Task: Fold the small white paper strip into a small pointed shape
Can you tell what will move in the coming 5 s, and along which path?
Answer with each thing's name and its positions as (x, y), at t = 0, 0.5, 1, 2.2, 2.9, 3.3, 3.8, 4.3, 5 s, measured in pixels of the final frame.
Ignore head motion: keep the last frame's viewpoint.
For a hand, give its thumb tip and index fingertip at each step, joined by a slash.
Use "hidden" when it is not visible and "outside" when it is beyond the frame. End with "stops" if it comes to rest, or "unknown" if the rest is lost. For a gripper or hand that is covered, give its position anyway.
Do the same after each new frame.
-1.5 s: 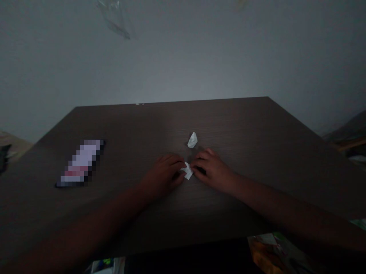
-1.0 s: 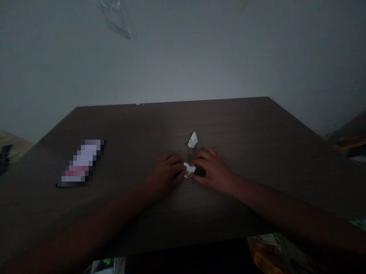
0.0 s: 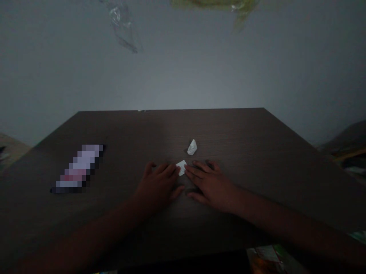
small white folded paper: (182, 167) (186, 175) (187, 177) (187, 177) (187, 183) stops
left hand: (179, 185)/(181, 173) (178, 187)/(183, 181) (178, 178)/(182, 180) (182, 191)/(186, 185) (180, 186)/(185, 184) (178, 185)/(183, 187) (176, 181)/(180, 184) stops
right hand: (187, 193)/(181, 174) (189, 187)/(182, 178) (191, 180)/(184, 180) (191, 186)/(189, 186) (191, 188)/(189, 186) (190, 186)/(189, 185) (189, 182)/(191, 186) (193, 177)/(193, 180) (193, 177)/(193, 181)

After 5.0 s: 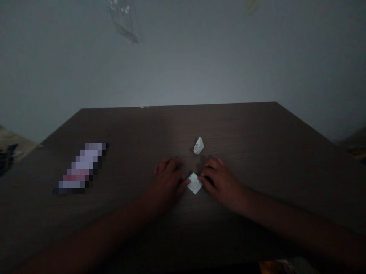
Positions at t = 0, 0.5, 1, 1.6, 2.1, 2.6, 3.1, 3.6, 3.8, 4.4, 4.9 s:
small white folded paper: (194, 183) (194, 183) (196, 185) (197, 187) (196, 189) (196, 191) (195, 184) (192, 181) stops
left hand: (184, 180)/(182, 183) (187, 177)/(184, 184) (188, 183)/(186, 189) (185, 184)/(193, 170) (185, 185)/(194, 172) (185, 186)/(195, 183) (185, 185)/(189, 187) (184, 192)/(191, 185) (184, 195)/(191, 187) (183, 189)/(191, 186) (186, 185)/(187, 188)
right hand: (199, 176)/(200, 181) (198, 176)/(200, 180) (199, 176)/(201, 180) (199, 178)/(201, 181) (198, 179)/(200, 181) (197, 179)/(201, 183) (199, 181)/(195, 184) (202, 191)/(190, 181) (203, 192)/(191, 182) (202, 188)/(190, 180) (205, 185)/(190, 174)

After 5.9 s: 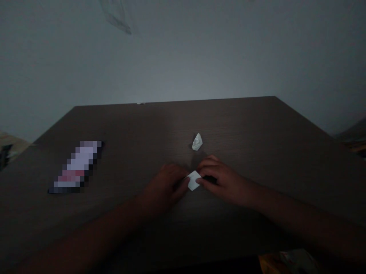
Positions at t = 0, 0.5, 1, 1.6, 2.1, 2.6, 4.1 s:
left hand: (186, 181)/(190, 186) (185, 183)/(187, 181) (182, 185)/(188, 187) (181, 184)/(191, 188) (186, 186)/(190, 191) (185, 186)/(187, 197) (182, 200)/(187, 196)
right hand: (195, 181)/(197, 185) (195, 182)/(196, 183) (198, 180)/(196, 185) (199, 184)/(196, 188) (197, 188)/(194, 187) (198, 190)/(195, 192) (202, 189)/(193, 190)

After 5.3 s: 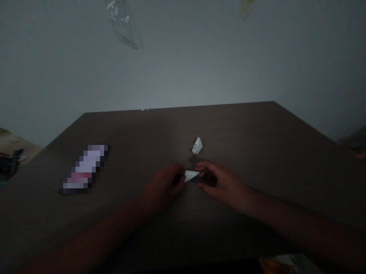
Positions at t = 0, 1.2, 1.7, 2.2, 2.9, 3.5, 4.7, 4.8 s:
small white folded paper: (190, 176) (194, 181) (195, 179) (196, 189) (199, 197) (195, 189) (194, 179) (194, 178)
left hand: (179, 175)/(186, 174) (190, 187)/(191, 178) (190, 184)/(189, 173) (191, 185)/(194, 179) (191, 195)/(195, 188) (192, 186)/(193, 185) (188, 183)/(195, 179) (188, 184)/(195, 180)
right hand: (196, 185)/(192, 170) (194, 187)/(189, 175) (197, 178)/(193, 174) (197, 177)/(195, 176) (194, 186)/(195, 179) (193, 191)/(196, 186) (194, 182)/(195, 177) (193, 184)/(197, 176)

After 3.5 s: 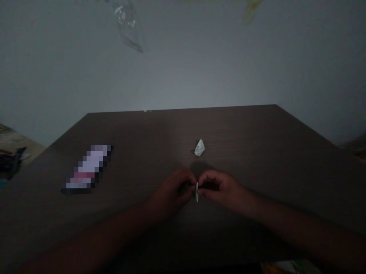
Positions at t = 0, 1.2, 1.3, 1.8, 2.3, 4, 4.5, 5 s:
small white folded paper: (197, 191) (196, 181) (197, 180) (198, 179) (199, 184) (199, 180) (191, 170) (201, 182)
left hand: (194, 188)/(195, 187) (190, 185)/(197, 181) (190, 186)/(197, 182) (195, 183)/(194, 185) (195, 181)/(193, 187) (195, 184)/(192, 186) (184, 170)/(180, 172) unknown
right hand: (195, 193)/(198, 188) (196, 184)/(197, 179) (195, 186)/(199, 178) (195, 185)/(200, 177) (198, 180)/(201, 183) (199, 183)/(204, 181) (204, 168)/(207, 174) (203, 175)/(213, 193)

